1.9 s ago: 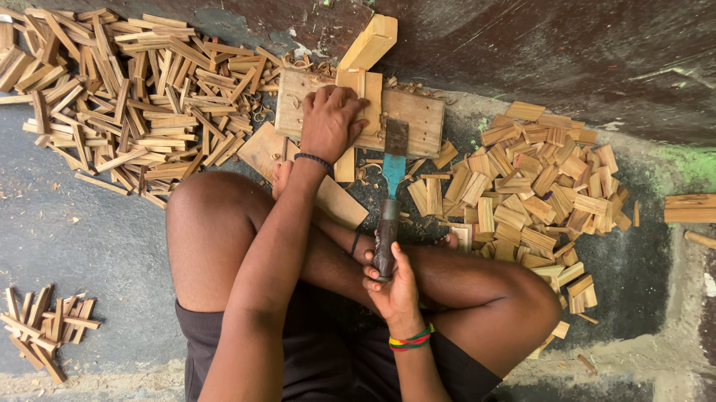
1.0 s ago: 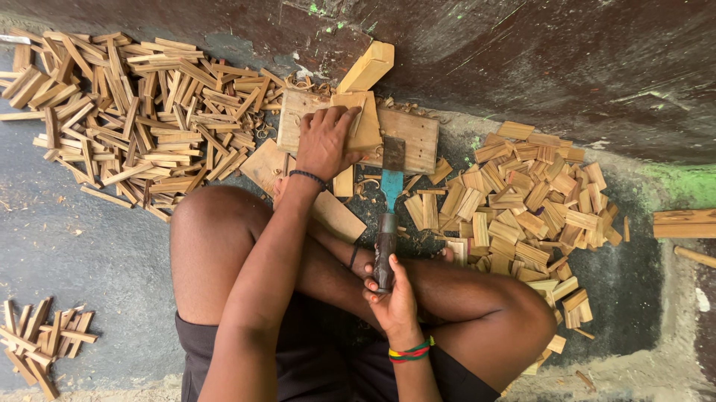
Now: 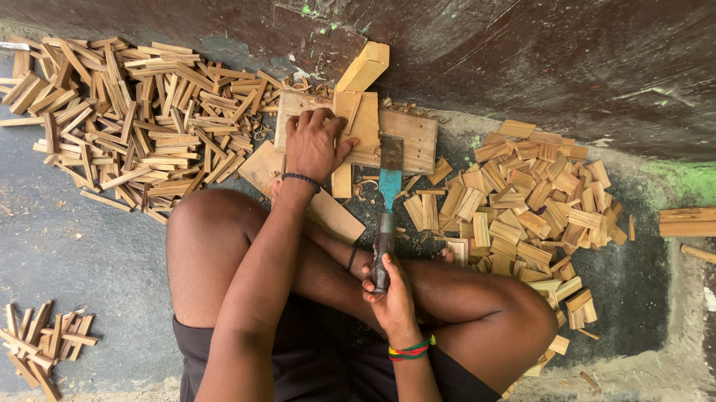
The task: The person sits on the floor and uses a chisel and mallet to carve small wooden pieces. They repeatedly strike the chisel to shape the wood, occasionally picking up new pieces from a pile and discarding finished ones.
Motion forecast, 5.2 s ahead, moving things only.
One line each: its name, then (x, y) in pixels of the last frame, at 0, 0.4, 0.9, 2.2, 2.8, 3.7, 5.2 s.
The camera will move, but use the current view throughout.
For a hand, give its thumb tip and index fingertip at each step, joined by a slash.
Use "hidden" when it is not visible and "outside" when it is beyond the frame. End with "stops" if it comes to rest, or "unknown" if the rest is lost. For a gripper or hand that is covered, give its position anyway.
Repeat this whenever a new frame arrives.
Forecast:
chisel with teal blade and dark handle: (387, 214) (386, 214) (386, 213) (382, 214) (383, 214) (385, 216) (377, 225)
left hand: (355, 140)/(342, 121) (359, 131)/(338, 130) (360, 121)/(346, 126) (350, 117)/(341, 132) (368, 122)/(346, 133) (354, 138)/(334, 132) (415, 213)/(394, 204)
right hand: (387, 256)/(376, 249) (382, 255)/(375, 252) (379, 254)/(374, 254) (373, 256)/(370, 256) (372, 257)/(370, 258) (380, 258)/(377, 259) (396, 273)/(396, 248)

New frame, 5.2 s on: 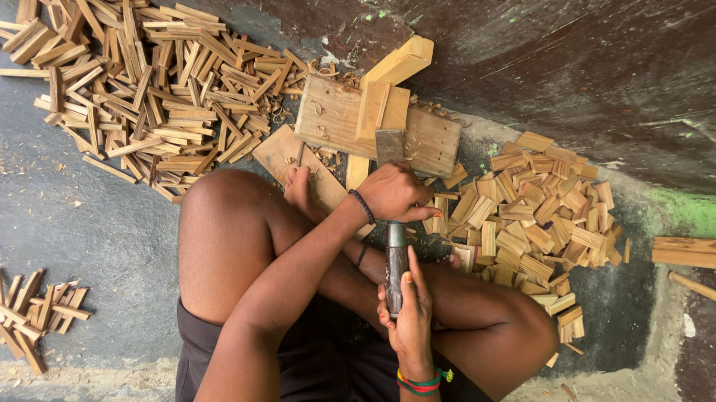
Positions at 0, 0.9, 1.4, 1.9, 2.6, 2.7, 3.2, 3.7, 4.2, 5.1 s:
chisel with teal blade and dark handle: (395, 222) (393, 219) (387, 194) (393, 169) (407, 222) (403, 222) (399, 218) (398, 219) (391, 212) (395, 193)
left hand: (436, 215)/(414, 204) (434, 202)/(404, 195) (430, 172)/(404, 171) (441, 151)/(417, 145) (451, 208)/(433, 201) (445, 207)/(428, 200) (440, 199)/(420, 195) (440, 197)/(412, 196) (435, 195)/(406, 191) (436, 174)/(415, 170)
right hand: (410, 272)/(410, 247) (409, 268)/(407, 243) (395, 237)/(398, 216) (401, 215)/(402, 193) (419, 272)/(422, 243) (415, 271)/(418, 242) (412, 266)/(416, 239) (408, 267)/(408, 240) (395, 260)/(401, 236) (395, 233)/(405, 211)

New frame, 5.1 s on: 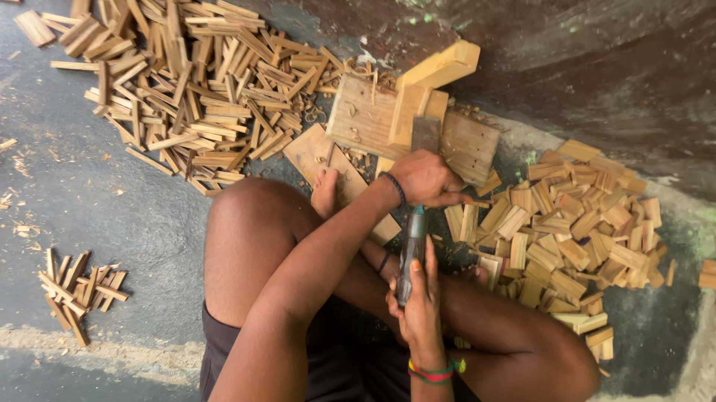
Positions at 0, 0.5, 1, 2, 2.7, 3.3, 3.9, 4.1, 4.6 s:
chisel with teal blade and dark handle: (418, 211) (417, 189) (430, 229) (419, 198) (453, 206) (449, 235) (450, 232) (448, 232) (461, 233)
left hand: (463, 195)/(440, 187) (470, 177)/(454, 165) (484, 223)/(461, 209) (470, 186)/(440, 182) (465, 190)/(455, 178) (423, 149)/(421, 109) (413, 147)/(407, 134) (415, 147)/(404, 132) (420, 144)/(404, 113)
right hand: (417, 255)/(427, 231) (419, 235)/(426, 211) (435, 281)/(439, 250) (415, 245)/(424, 221) (461, 251)/(436, 246) (450, 278)/(451, 254) (451, 274)/(452, 249) (451, 274)/(452, 251) (461, 279)/(464, 253)

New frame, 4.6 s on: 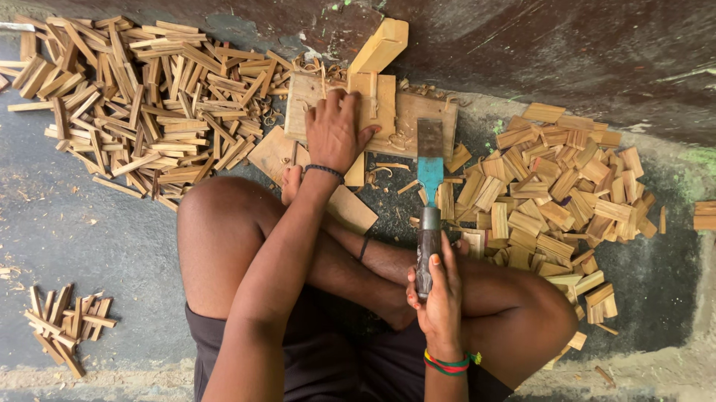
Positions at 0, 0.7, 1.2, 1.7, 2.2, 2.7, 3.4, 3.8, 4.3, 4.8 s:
chisel with teal blade and dark handle: (431, 209) (397, 211) (391, 208) (387, 201) (386, 189) (380, 175) (382, 169) (381, 172) (440, 217) (426, 218)
left hand: (377, 127)/(355, 99) (437, 190)/(419, 184) (428, 182)/(402, 178) (424, 175)/(400, 171) (422, 162)/(400, 156) (421, 151)/(397, 148) (426, 144)/(409, 144) (425, 139)/(408, 139) (370, 131)/(365, 101) (370, 132)/(358, 109)
right hand: (435, 254)/(439, 229) (414, 261)/(412, 234) (405, 256)/(404, 231) (397, 249)/(399, 224) (393, 237)/(397, 212) (380, 219)/(387, 194) (376, 214)/(386, 191) (398, 215)/(385, 203) (445, 257)/(438, 240) (428, 258)/(428, 235)

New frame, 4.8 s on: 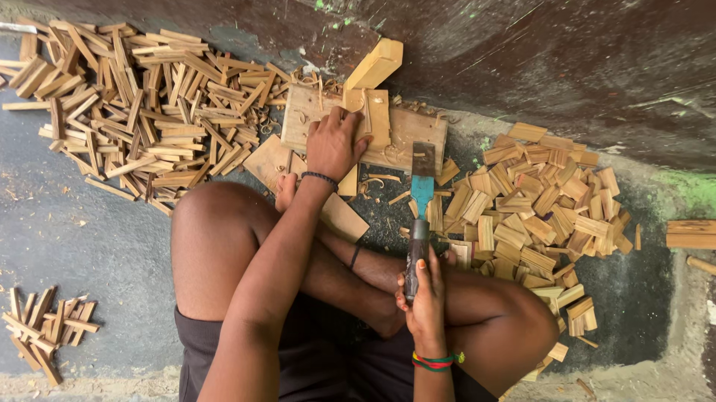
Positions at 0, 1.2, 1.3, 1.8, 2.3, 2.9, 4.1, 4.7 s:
chisel with teal blade and dark handle: (421, 221) (424, 221) (421, 220) (396, 220) (390, 221) (395, 214) (380, 203) (378, 195)
left hand: (369, 138)/(358, 115) (379, 132)/(354, 89) (400, 146)/(379, 98) (430, 207)/(412, 201) (425, 201)/(405, 200) (428, 187)/(409, 190) (416, 182)/(395, 181) (412, 176)/(398, 173)
right hand: (422, 259)/(423, 238) (425, 262)/(429, 240) (423, 264)/(427, 242) (410, 267)/(408, 242) (405, 268)/(400, 245) (411, 263)/(411, 239) (379, 246)/(384, 226) (376, 236)/(377, 217)

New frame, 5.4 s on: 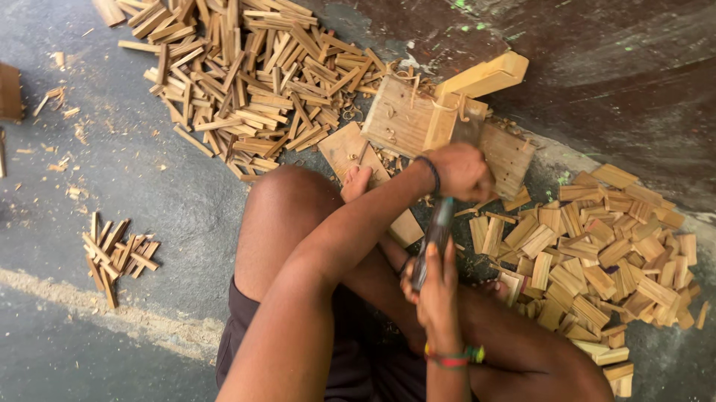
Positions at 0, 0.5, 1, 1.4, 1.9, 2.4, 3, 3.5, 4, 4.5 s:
chisel with teal blade and dark handle: (446, 204) (441, 202) (482, 256) (455, 249) (448, 244) (450, 222) (436, 200) (520, 268) (471, 248) (456, 248)
thin wooden strip: (461, 108) (461, 108) (461, 108) (461, 108) (461, 108) (461, 108) (459, 126) (457, 139) (455, 138) (450, 134)
left hand: (486, 189)/(469, 182) (484, 198)/(474, 188) (533, 256)/(514, 242) (497, 242)/(479, 231) (491, 228)/(468, 224) (492, 202)/(476, 198) (478, 184)/(462, 178) (454, 164)/(450, 127) (445, 162)/(442, 137) (444, 153)/(437, 127)
right hand: (432, 245)/(435, 228) (433, 245)/(424, 241) (488, 312)/(458, 309) (468, 299)/(448, 284) (456, 293)/(438, 284) (455, 267)/(442, 259) (435, 239)/(421, 243) (509, 300)/(491, 295) (464, 289)/(450, 286) (452, 291)/(447, 274)

